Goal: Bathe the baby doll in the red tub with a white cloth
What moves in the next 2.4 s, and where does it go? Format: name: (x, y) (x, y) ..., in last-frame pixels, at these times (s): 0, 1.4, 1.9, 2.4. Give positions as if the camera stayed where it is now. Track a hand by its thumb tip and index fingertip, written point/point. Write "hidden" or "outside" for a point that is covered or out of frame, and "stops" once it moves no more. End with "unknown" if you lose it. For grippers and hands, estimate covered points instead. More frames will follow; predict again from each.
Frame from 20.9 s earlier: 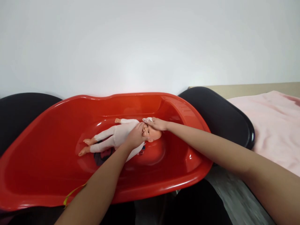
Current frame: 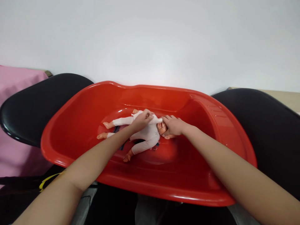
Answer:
white cloth: (151, 118) (135, 111) (125, 118) hidden
left hand: (151, 116)/(151, 115) (135, 107)/(133, 110) (139, 118)/(137, 118) unknown

